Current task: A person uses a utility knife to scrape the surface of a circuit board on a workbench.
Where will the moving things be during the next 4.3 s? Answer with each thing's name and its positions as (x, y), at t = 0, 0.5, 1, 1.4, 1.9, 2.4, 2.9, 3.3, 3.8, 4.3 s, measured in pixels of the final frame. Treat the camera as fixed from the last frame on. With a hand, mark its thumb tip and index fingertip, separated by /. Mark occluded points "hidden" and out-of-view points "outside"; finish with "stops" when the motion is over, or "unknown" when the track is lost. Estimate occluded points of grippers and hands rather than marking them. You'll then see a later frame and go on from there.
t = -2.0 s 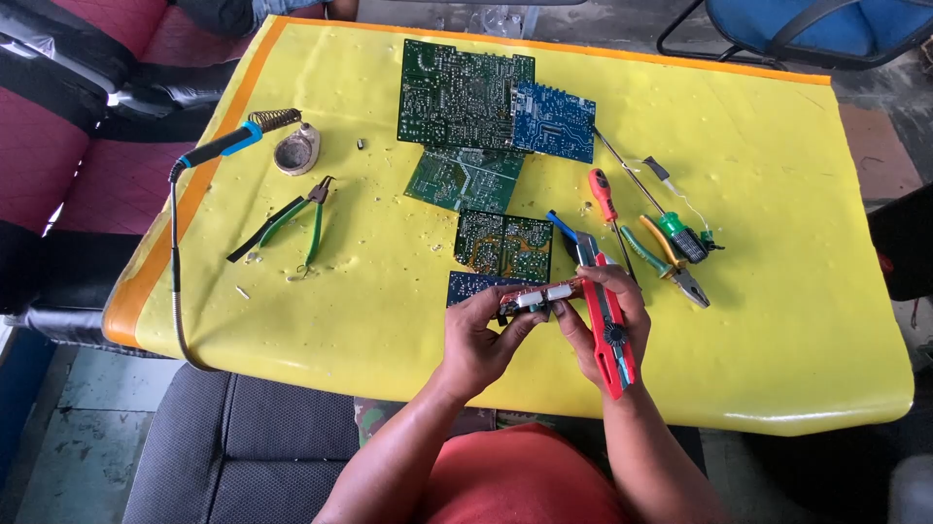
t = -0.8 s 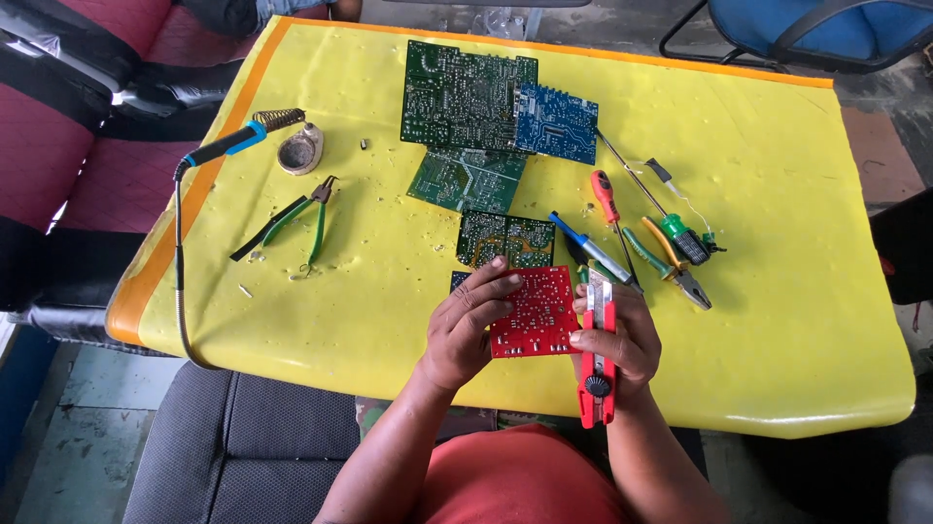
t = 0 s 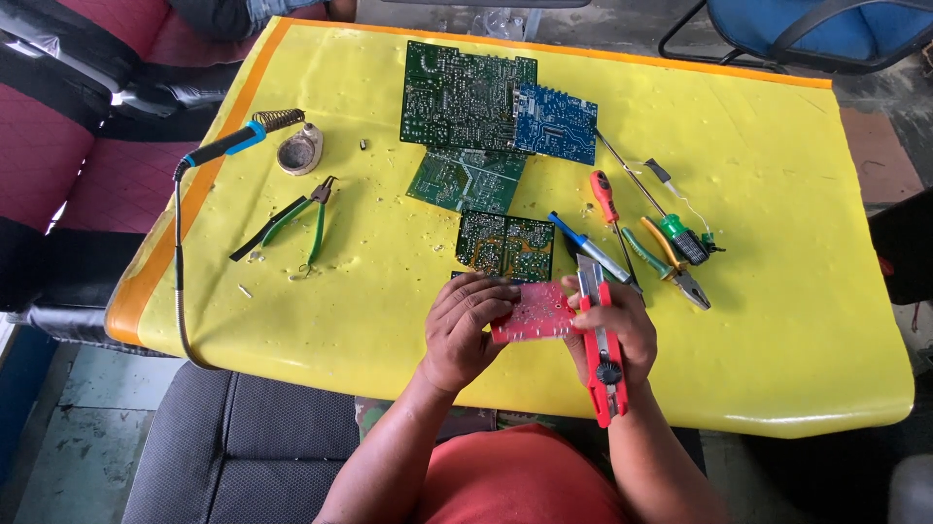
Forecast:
red utility knife: (601, 344) (607, 338) (608, 333) (603, 333) (596, 335) (613, 283) (576, 304) (564, 309) (575, 308) (580, 303)
small red circuit board: (532, 311) (534, 291) (536, 290) (535, 290) (528, 298) (482, 259) (457, 234) (481, 233) (450, 229) (457, 240)
left hand: (524, 313)/(513, 308) (540, 306)/(522, 282) (547, 307)/(541, 282) (543, 302)/(538, 281) (512, 287)/(518, 286) (468, 244)/(472, 252) (440, 238)/(435, 222) (463, 231)/(459, 207) (430, 227)/(426, 207) (445, 234)/(434, 205)
right hand: (557, 317)/(572, 319) (559, 305)/(577, 271) (556, 303)/(576, 270) (556, 303)/(577, 275) (548, 312)/(568, 283) (578, 261)/(578, 237) (548, 278)/(554, 257) (536, 292)/(538, 274) (537, 291)/(537, 276) (544, 283)/(544, 270)

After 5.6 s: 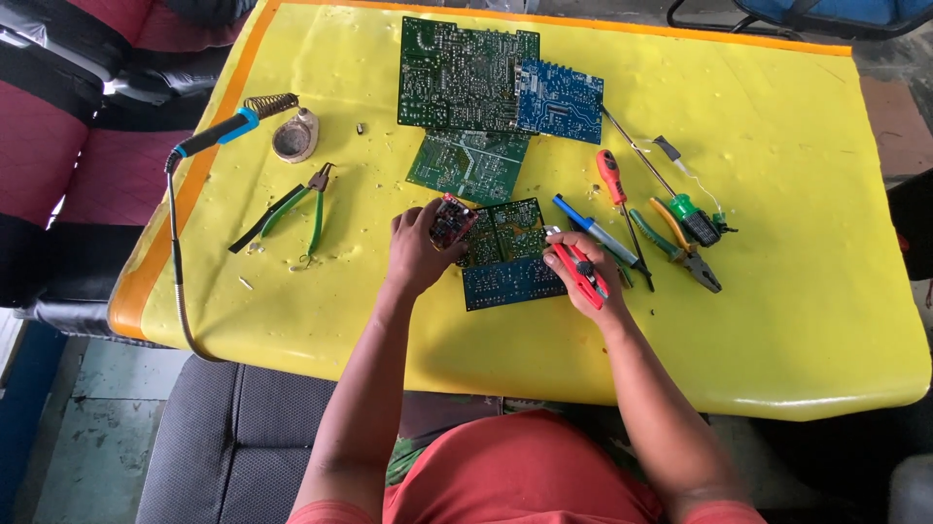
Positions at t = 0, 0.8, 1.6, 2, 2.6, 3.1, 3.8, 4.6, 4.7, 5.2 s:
red utility knife: (577, 271) (591, 276) (592, 265) (600, 255) (616, 256) (597, 277) (605, 253) (587, 246) (585, 254) (589, 258)
small red circuit board: (450, 223) (479, 220) (470, 236) (464, 223) stops
long dark blue circuit board: (513, 282) (513, 282) (513, 282) (530, 273) (523, 262) (506, 265) (508, 261) stops
dark green and yellow circuit board: (504, 233) (522, 223) stops
left hand: (468, 251)/(438, 200) (498, 254)/(475, 193) (460, 261)/(481, 210) (513, 312)/(496, 229) (508, 295)/(496, 240) stops
right hand: (545, 257)/(547, 242) (562, 260)/(564, 244) (554, 258)/(558, 236) (557, 249)/(564, 225) (570, 238)/(573, 216) (549, 262)/(551, 244) (552, 248)/(558, 242) (533, 248)/(538, 243) (529, 257)/(540, 248) (533, 254)/(543, 250)

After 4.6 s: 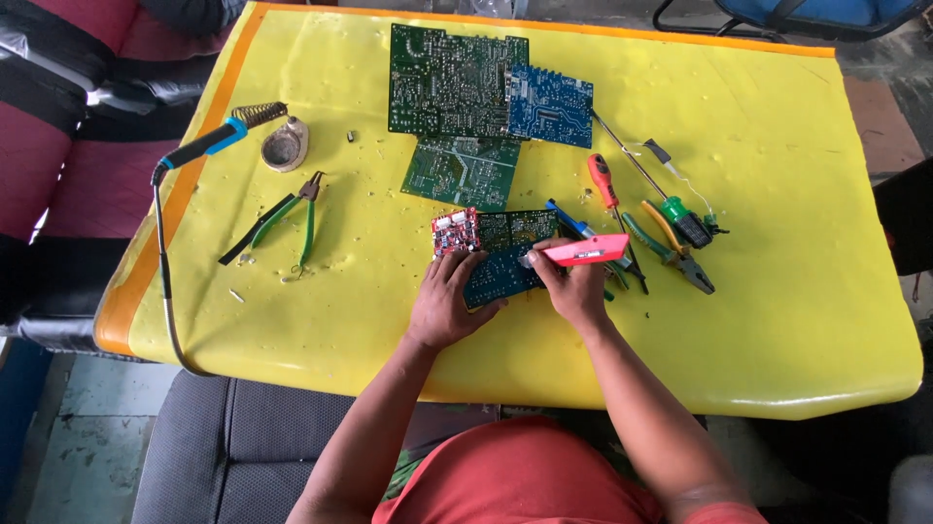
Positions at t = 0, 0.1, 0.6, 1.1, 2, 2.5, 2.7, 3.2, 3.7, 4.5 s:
red utility knife: (580, 252) (578, 260) (583, 265) (589, 262) (600, 258) (600, 260) (589, 262) (588, 271) (584, 272) (602, 259)
right hand: (526, 255)/(531, 251) (523, 264)/(533, 256) (526, 262)/(537, 257) (532, 255)/(541, 251) (543, 252)/(552, 249) (542, 253)/(550, 248) (533, 255)/(543, 250) (531, 265)/(541, 254) (527, 265)/(534, 255) (547, 249)/(554, 248)

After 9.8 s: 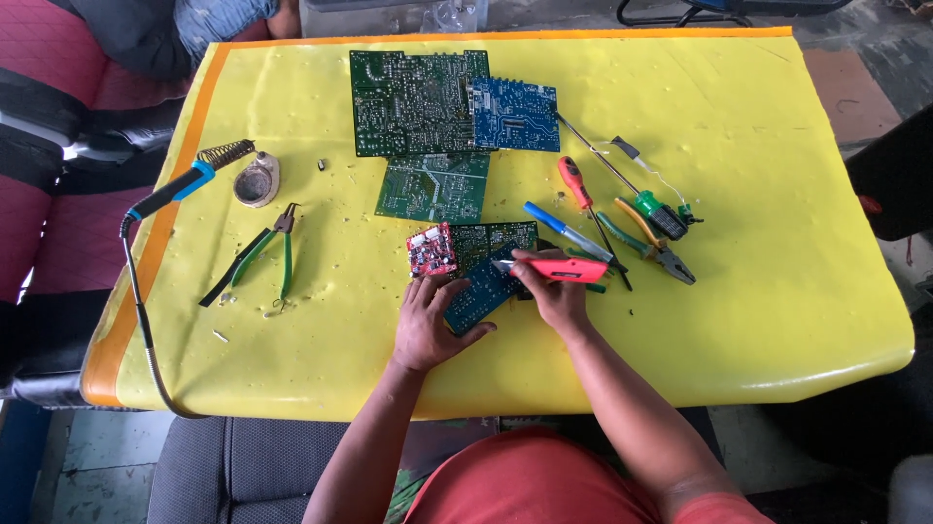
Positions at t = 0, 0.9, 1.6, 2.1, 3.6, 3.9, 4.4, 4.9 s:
red utility knife: (557, 269) (555, 269) (562, 261) (571, 263) (553, 273) (554, 273) (541, 284) (546, 289)

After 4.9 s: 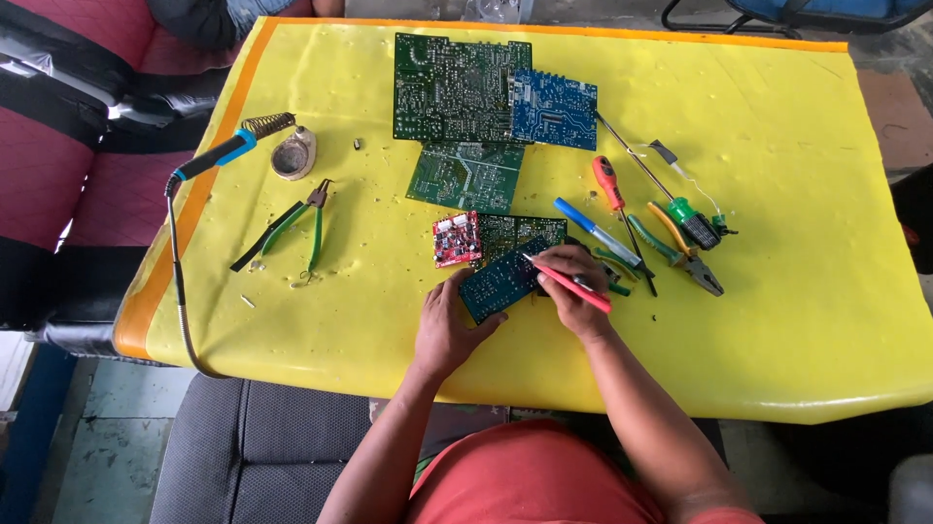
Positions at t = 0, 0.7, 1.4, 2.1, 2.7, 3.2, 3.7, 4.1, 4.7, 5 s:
red utility knife: (571, 285) (590, 273) (598, 260) (595, 259) (612, 255) (604, 258) (591, 283) (602, 271) (593, 272) (607, 263)
right hand: (539, 275)/(535, 263) (548, 273)/(544, 263) (553, 261)/(549, 252) (551, 259)/(546, 251) (573, 251)/(571, 243) (565, 253)/(565, 245) (546, 267)/(549, 258) (552, 261)/(557, 252) (543, 268)/(546, 261) (558, 259)/(562, 252)

